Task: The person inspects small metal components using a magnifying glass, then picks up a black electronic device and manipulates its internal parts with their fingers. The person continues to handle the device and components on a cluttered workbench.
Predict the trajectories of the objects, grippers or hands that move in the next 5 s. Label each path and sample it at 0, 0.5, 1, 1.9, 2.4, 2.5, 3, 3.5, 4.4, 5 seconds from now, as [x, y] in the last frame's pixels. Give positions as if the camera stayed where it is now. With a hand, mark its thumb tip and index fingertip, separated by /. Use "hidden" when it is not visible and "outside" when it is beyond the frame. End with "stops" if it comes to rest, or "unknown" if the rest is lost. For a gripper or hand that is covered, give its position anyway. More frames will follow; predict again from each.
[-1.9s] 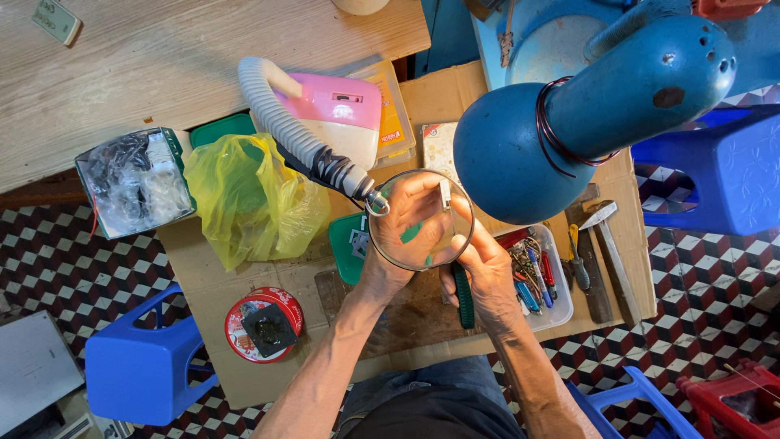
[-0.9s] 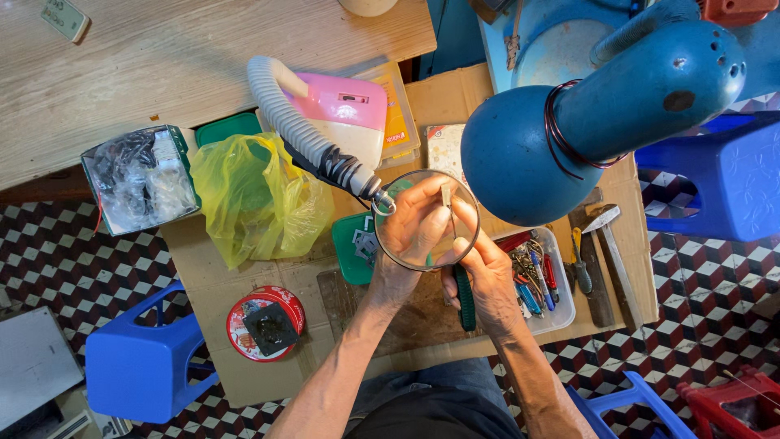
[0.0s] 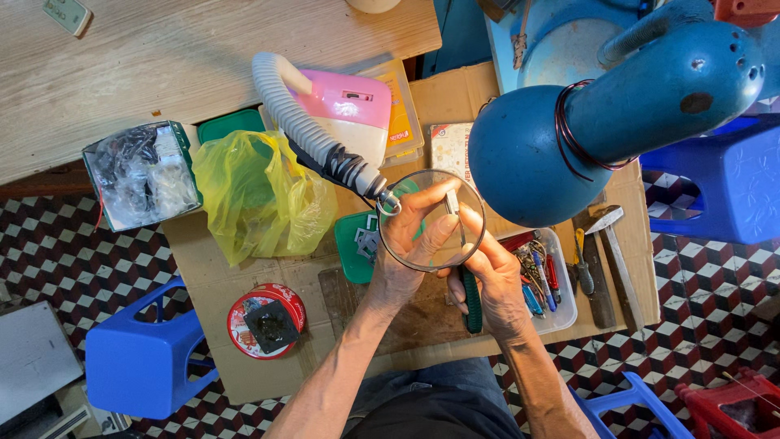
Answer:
green-handled utility knife: [469, 289] [473, 288] [474, 288] [474, 287] [465, 283] [460, 284] [454, 284] stops
left hand: [447, 225]/[446, 188] [448, 231]/[446, 196] [452, 230]/[449, 192] [454, 230]/[451, 192] [459, 221]/[455, 193] [459, 221]/[455, 192] [462, 244]/[458, 215] [459, 243]/[461, 215] [458, 241]/[455, 208] [452, 226]/[447, 188]

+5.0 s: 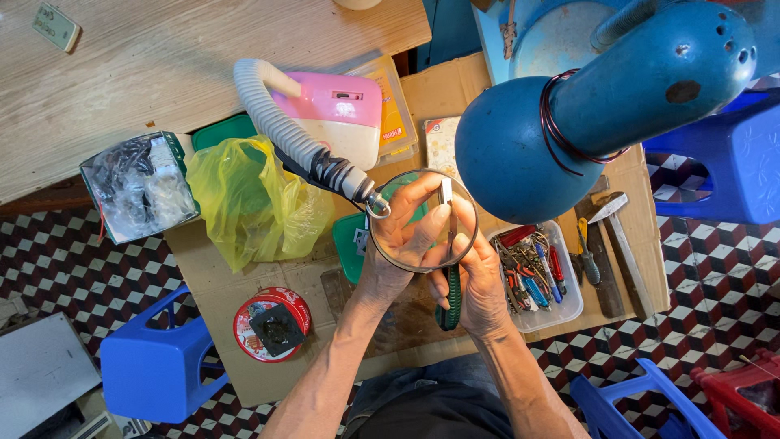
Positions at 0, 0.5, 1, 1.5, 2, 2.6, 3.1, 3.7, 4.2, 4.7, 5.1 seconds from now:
green-handled utility knife: [453, 283] [454, 282] [454, 282] [453, 282] [461, 284] [464, 288] [463, 290] [466, 293] [465, 298] [486, 314] [497, 338]
small stack of E-shaped metal laminations: [446, 191] [447, 191] [445, 196] [441, 200] [446, 201] [451, 209] [450, 213] [446, 229] [449, 234] [445, 256] [425, 265]
left hand: [448, 223]/[441, 185] [447, 223]/[441, 186] [449, 233]/[440, 190] [431, 220]/[435, 184] [441, 223]/[443, 187] [446, 230]/[447, 197] [444, 235]/[444, 200] [435, 214]/[454, 196] [441, 220]/[450, 199] [411, 233]/[434, 235] [412, 250]/[441, 247]
right hand: [462, 236]/[450, 197] [461, 235]/[449, 196] [456, 241]/[452, 203] [443, 245]/[452, 201] [458, 241]/[441, 213] [464, 244]/[455, 214] [458, 244]/[453, 216] [460, 249]/[448, 217] [449, 250]/[449, 216] [484, 260]/[461, 232] [499, 284]/[473, 256]

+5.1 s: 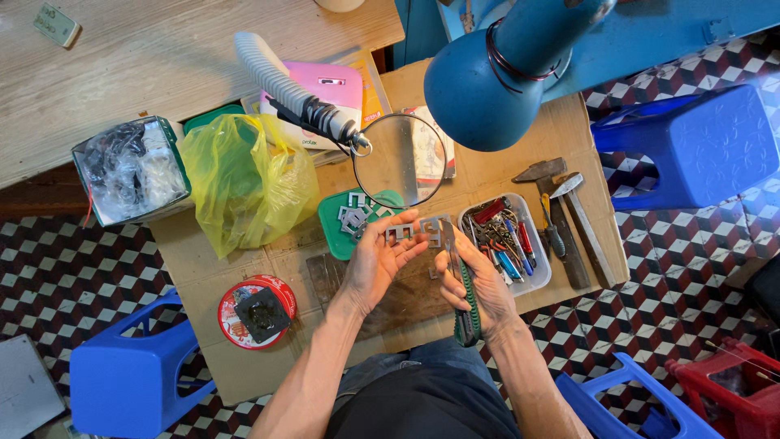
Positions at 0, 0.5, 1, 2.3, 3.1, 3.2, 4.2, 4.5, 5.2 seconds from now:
green-handled utility knife: [466, 293] [468, 315] [457, 313] [484, 354] [444, 302] [438, 283] [418, 222] stops
small stack of E-shaped metal laminations: [399, 233] [422, 240] [430, 245] [400, 269] [413, 249] [413, 230] [405, 157] stops
left hand: [387, 217]/[413, 217] [405, 232]/[421, 224] [418, 244]/[428, 233] [407, 262]/[408, 263] [403, 256]/[406, 241] [407, 237]/[408, 217] [394, 160]/[395, 139] stops
right hand: [464, 241]/[441, 223] [466, 264]/[451, 235] [449, 274]/[439, 245] [477, 326]/[484, 301] [436, 251]/[429, 253] [431, 229]/[426, 235] [422, 161]/[416, 165] stops

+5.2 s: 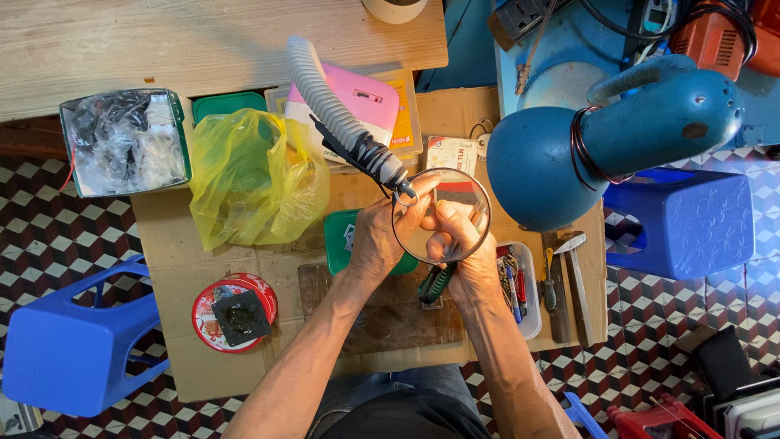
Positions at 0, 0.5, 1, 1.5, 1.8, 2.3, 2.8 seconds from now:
green-handled utility knife: [441, 272] [440, 274] [484, 288] [467, 357] [483, 296] [502, 285] [502, 285]
small stack of E-shaped metal laminations: [433, 201] [432, 204] [398, 264] [384, 278] [380, 284] [375, 313] [392, 323]
left hand: [424, 204]/[430, 182] [423, 205]/[429, 182] [414, 262]/[410, 259] [394, 280]/[391, 279] [380, 291]/[387, 274] [379, 320]/[382, 300] [392, 339]/[390, 335]
right hand: [451, 208]/[438, 209] [447, 209]/[437, 211] [481, 247]/[471, 245] [463, 329]/[465, 316] [474, 311]/[492, 287] [458, 324]/[472, 300] [403, 325]/[402, 310]

